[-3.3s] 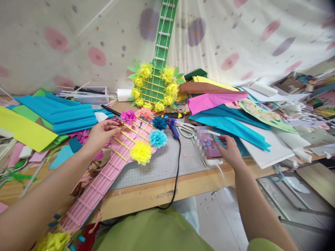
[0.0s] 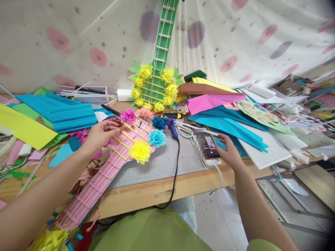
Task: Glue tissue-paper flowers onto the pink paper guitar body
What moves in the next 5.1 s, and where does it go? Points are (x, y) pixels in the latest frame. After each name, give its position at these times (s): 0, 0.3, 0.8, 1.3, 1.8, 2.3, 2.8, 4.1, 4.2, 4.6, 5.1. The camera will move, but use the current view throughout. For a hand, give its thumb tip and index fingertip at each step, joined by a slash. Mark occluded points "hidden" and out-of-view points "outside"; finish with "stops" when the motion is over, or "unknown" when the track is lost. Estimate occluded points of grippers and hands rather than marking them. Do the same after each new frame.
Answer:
left hand: (124, 130)/(118, 126) (124, 130)/(117, 127) (123, 134)/(116, 131) (119, 136)/(112, 132) (115, 135)/(108, 131) (106, 134)/(101, 131) (109, 135)/(103, 132) (109, 133)/(103, 129) (109, 133)/(103, 130) (108, 133)/(102, 130) (106, 134)/(100, 131)
right hand: (215, 145)/(215, 136) (221, 145)/(216, 137) (220, 147)/(214, 138) (216, 147)/(208, 139) (183, 135)/(187, 126) (166, 129)/(169, 128) (204, 140)/(207, 134) (219, 147)/(212, 141) (221, 148)/(213, 142) (219, 149)/(209, 143) (218, 144)/(209, 138)

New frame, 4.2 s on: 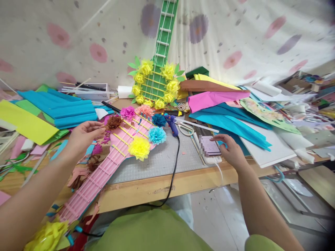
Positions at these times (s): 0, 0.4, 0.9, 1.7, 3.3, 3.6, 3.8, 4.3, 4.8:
left hand: (108, 129)/(102, 126) (107, 129)/(101, 126) (105, 130)/(99, 127) (91, 132)/(82, 126) (97, 129)/(87, 131) (101, 129)/(92, 131) (100, 128)/(91, 132) (99, 121)/(93, 124) (108, 123)/(100, 122)
right hand: (222, 145)/(214, 139) (219, 147)/(209, 141) (218, 142)/(210, 136) (214, 136)/(205, 130) (220, 140)/(212, 135) (222, 142)/(215, 137) (221, 141)/(214, 137) (216, 135)/(210, 131) (219, 142)/(212, 137)

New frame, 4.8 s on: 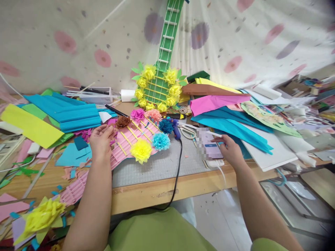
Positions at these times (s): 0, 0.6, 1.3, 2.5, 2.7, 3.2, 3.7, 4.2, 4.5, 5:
right hand: (222, 146)/(215, 141) (195, 135)/(200, 126) (206, 138)/(202, 130) (208, 139)/(200, 133) (211, 139)/(204, 131) (209, 139)/(200, 134) (210, 139)/(201, 133) (210, 139)/(201, 134) (211, 138)/(203, 131) (211, 139)/(203, 132)

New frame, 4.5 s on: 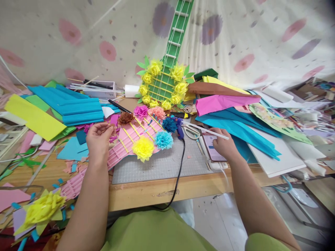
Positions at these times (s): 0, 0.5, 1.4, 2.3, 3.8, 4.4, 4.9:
right hand: (216, 139)/(208, 132) (216, 140)/(208, 133) (223, 141)/(219, 133) (223, 142)/(218, 134) (221, 141)/(215, 132) (227, 148)/(220, 144) (229, 149)/(220, 145)

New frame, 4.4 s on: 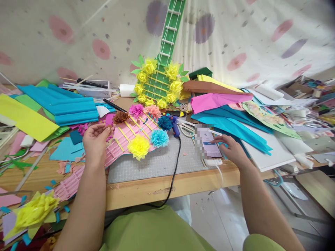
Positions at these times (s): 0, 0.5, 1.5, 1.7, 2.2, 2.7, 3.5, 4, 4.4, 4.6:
right hand: (221, 145)/(214, 141) (223, 146)/(215, 142) (218, 151)/(218, 142) (213, 150)/(215, 140) (207, 149)/(211, 135) (207, 149)/(211, 135) (223, 146)/(219, 140) (225, 147)/(219, 141) (219, 145)/(220, 140) (218, 149)/(218, 140)

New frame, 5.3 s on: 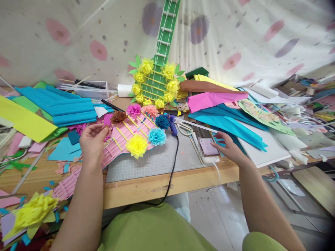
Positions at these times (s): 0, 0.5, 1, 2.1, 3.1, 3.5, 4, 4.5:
left hand: (108, 127)/(101, 126) (107, 129)/(99, 128) (107, 129)/(99, 127) (109, 129)/(101, 127) (110, 128)/(102, 127) (113, 128)/(105, 128) (124, 129)/(117, 126) (122, 129)/(115, 125)
right hand: (212, 143)/(213, 133) (205, 138)/(208, 130) (209, 137)/(209, 129) (210, 138)/(203, 133) (219, 144)/(212, 137) (194, 130)/(192, 122) (171, 123)/(172, 119) (179, 127)/(181, 123)

